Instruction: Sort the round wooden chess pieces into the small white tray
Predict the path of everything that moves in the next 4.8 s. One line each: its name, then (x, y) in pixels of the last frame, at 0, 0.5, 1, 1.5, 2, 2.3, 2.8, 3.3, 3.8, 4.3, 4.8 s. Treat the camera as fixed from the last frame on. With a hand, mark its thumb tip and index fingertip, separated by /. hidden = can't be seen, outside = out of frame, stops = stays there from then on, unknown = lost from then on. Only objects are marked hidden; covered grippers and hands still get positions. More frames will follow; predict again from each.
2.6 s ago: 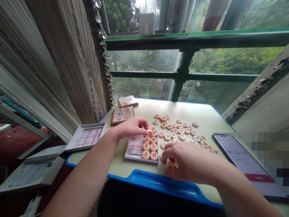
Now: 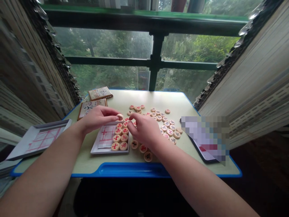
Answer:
small wooden chess piece, dark character: (120, 117) (120, 120) (119, 118) (120, 119) (119, 119) (119, 119) (118, 121) (113, 118) hidden hidden hidden
left hand: (121, 119)/(122, 117) (121, 122)/(120, 122) (120, 118)/(119, 120) (120, 119)/(119, 121) (120, 120)/(118, 123) (119, 121)/(117, 123) (117, 123)/(124, 120) (120, 121)/(122, 119) (116, 120)/(117, 119) (116, 119)/(117, 120) (114, 115)/(117, 117)
right hand: (129, 121)/(130, 121) (116, 157)/(115, 137) (120, 148)/(122, 139) (120, 148)/(122, 139) (121, 148)/(124, 140) (121, 147)/(123, 139) (121, 147)/(124, 139) (120, 147)/(123, 138) (121, 147)/(123, 138) (121, 147)/(123, 138) (125, 129)/(125, 127)

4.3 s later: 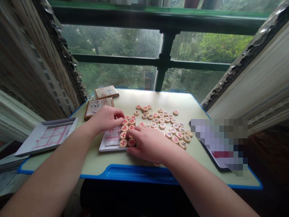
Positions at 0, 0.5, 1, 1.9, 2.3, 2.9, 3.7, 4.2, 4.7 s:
small wooden chess piece, red character: hidden hidden hidden (135, 115) (129, 114) (128, 114) stops
left hand: (123, 119)/(124, 120) (121, 115)/(124, 117) (120, 112)/(121, 114) (126, 113)/(123, 115) (129, 117)/(128, 115) (125, 115)/(124, 115) (121, 115)/(124, 112) (125, 114)/(124, 113) (123, 110)/(121, 114)
right hand: (129, 149)/(131, 140) (133, 130)/(133, 127) (144, 123)/(144, 121) (134, 117)/(132, 116) (135, 118)/(131, 115) (137, 118)/(136, 115) (138, 114)/(137, 109) (139, 113)/(136, 109) (168, 112)/(163, 110)

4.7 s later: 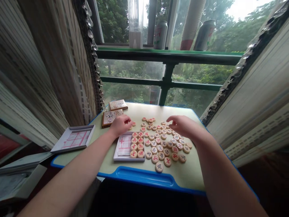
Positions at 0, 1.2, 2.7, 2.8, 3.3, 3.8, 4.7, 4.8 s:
round wooden chess piece, black character: hidden hidden hidden hidden (172, 140) (163, 133) (150, 127) (147, 129)
right hand: (169, 125)/(165, 123) (170, 126)/(168, 127) (175, 136)/(176, 135) (175, 138)/(177, 138) (172, 141)/(176, 141) (165, 138)/(163, 133) (147, 130)/(150, 126) (145, 132)/(148, 128)

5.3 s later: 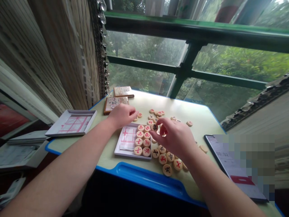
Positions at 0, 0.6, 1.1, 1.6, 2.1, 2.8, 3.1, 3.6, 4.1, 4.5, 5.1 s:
round wooden chess piece, black character: (155, 127) (159, 137) (159, 137) hidden hidden hidden hidden hidden hidden hidden hidden
round wooden chess piece, black character: hidden hidden hidden (170, 129) (181, 129) (182, 132) (182, 133) hidden hidden hidden hidden
left hand: (138, 112)/(131, 117) (138, 112)/(132, 118) (138, 113)/(132, 118) (138, 114)/(132, 119) (140, 115)/(133, 120) (140, 116)/(133, 120) (140, 116)/(133, 120) (141, 116)/(134, 121) (142, 115)/(138, 118) (143, 114)/(141, 118) (142, 114)/(138, 119)
right hand: (152, 131)/(157, 127) (165, 132)/(166, 131) (165, 136)/(162, 131) (167, 131)/(168, 128) (182, 134)/(178, 130) (183, 136)/(180, 130) (182, 138)/(181, 131) (187, 135)/(184, 129) (170, 124)/(168, 118) (171, 123)/(166, 117) (184, 124)/(177, 119)

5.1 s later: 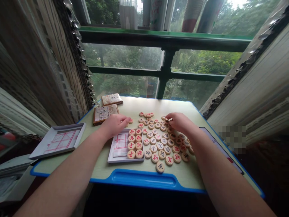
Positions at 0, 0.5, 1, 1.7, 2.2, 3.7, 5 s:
right hand: (171, 122)/(165, 118) (180, 121)/(172, 118) (173, 122)/(169, 120) (163, 125)/(167, 125) (165, 117)/(166, 125) (168, 125)/(165, 126) (171, 152)/(167, 144)

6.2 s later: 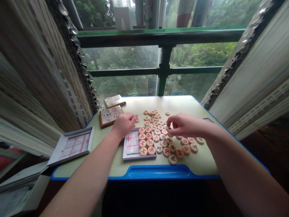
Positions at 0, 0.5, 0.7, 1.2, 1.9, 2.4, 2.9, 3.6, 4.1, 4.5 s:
small wooden chess piece, black character: (169, 128) (152, 125) (150, 126) (149, 123) (132, 128) (131, 124) (128, 115) (130, 116) (137, 103) (138, 112)
left hand: (138, 116)/(136, 123) (146, 119)/(144, 121) (149, 126)/(147, 125) (150, 127)/(147, 126) (132, 129)/(130, 131) (131, 125)/(129, 126) (128, 116)/(125, 117) (130, 116)/(128, 116) (136, 103)/(132, 106) (137, 111)/(136, 113)
right hand: (170, 133)/(169, 132) (155, 130)/(150, 127) (154, 129)/(147, 127) (150, 126)/(147, 123) (157, 115)/(154, 115) (156, 127)/(155, 127) (164, 123)/(161, 124) (165, 125)/(162, 125) (161, 128)/(159, 128) (161, 126)/(157, 129)

